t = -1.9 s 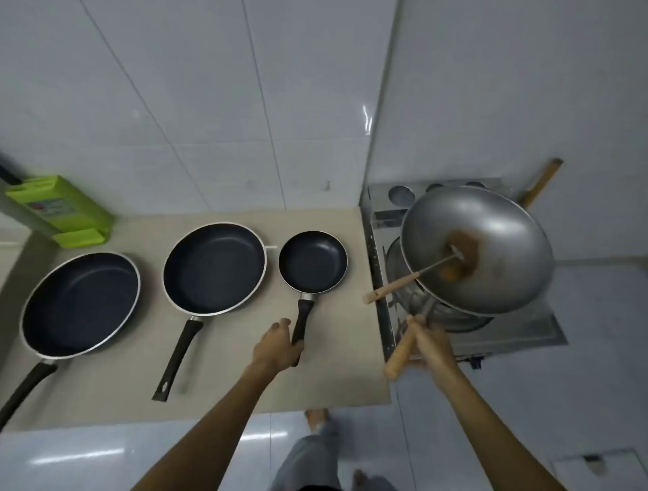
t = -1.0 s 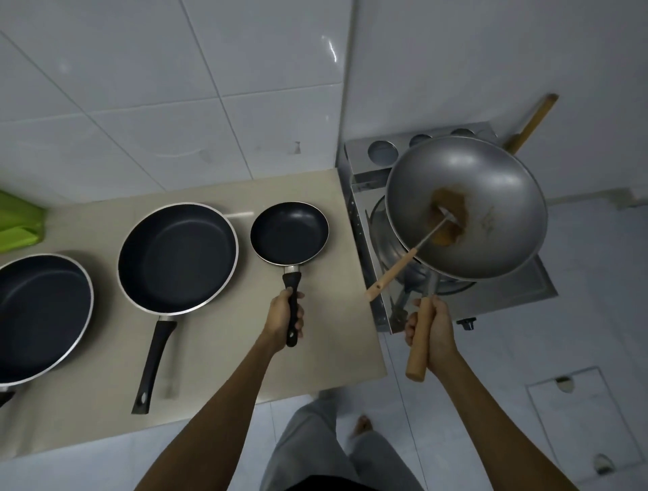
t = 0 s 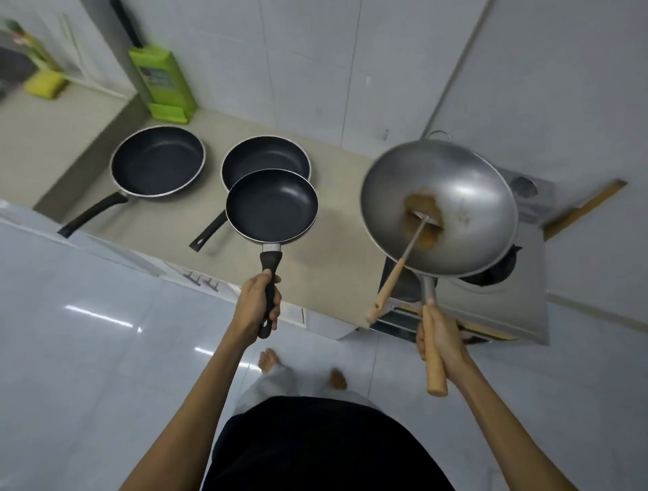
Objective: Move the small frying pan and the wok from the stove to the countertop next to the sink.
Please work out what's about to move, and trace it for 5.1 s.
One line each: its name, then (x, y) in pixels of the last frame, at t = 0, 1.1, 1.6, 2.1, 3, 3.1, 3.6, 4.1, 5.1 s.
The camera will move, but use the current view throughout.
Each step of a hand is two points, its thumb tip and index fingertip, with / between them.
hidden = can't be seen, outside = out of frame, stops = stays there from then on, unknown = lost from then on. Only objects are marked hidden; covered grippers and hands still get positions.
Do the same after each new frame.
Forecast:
small black frying pan: (271, 207) outside outside outside outside outside outside outside outside
steel wok with spatula: (438, 209) (119, 149) outside outside outside outside outside outside outside
left hand: (268, 272)/(280, 284) outside outside outside outside outside outside outside outside
right hand: (428, 299)/(419, 320) (85, 232)/(98, 251) outside outside outside outside outside outside outside

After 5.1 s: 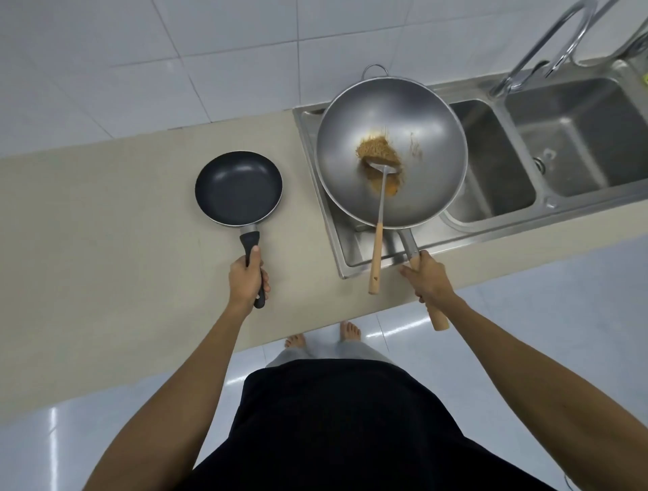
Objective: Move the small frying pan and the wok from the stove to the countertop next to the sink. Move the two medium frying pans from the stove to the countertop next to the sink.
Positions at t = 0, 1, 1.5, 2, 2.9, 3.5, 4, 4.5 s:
left hand: (256, 248)/(262, 269) (352, 238)/(325, 217) (604, 290)/(578, 253) outside outside outside outside outside
right hand: (401, 265)/(416, 257) (470, 262)/(479, 265) (640, 331)/(642, 335) outside outside outside outside outside

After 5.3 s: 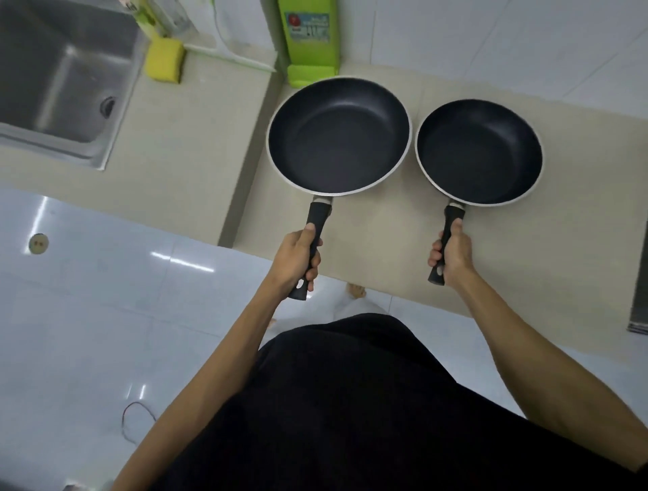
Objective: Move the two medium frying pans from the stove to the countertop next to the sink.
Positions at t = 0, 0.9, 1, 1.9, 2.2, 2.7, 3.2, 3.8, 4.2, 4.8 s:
medium black frying pan: (339, 136) outside outside outside outside outside outside outside outside outside
medium black frying pan: (479, 153) (236, 131) (197, 133) outside outside outside outside outside outside outside
left hand: (311, 225)/(320, 247) outside/(26, 339) outside/(2, 349) outside outside outside outside outside outside outside
right hand: (457, 221)/(441, 238) (227, 246)/(224, 271) (191, 246)/(192, 272) outside outside outside outside outside outside outside

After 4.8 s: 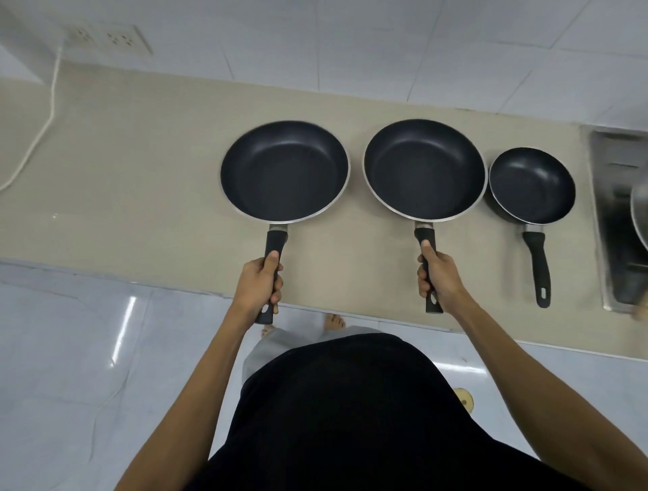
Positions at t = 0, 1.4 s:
medium black frying pan: (286, 172) (301, 156)
medium black frying pan: (425, 170) (425, 151)
left hand: (275, 253)/(281, 273) (292, 236)/(297, 254)
right hand: (423, 243)/(421, 263) (412, 228)/(417, 246)

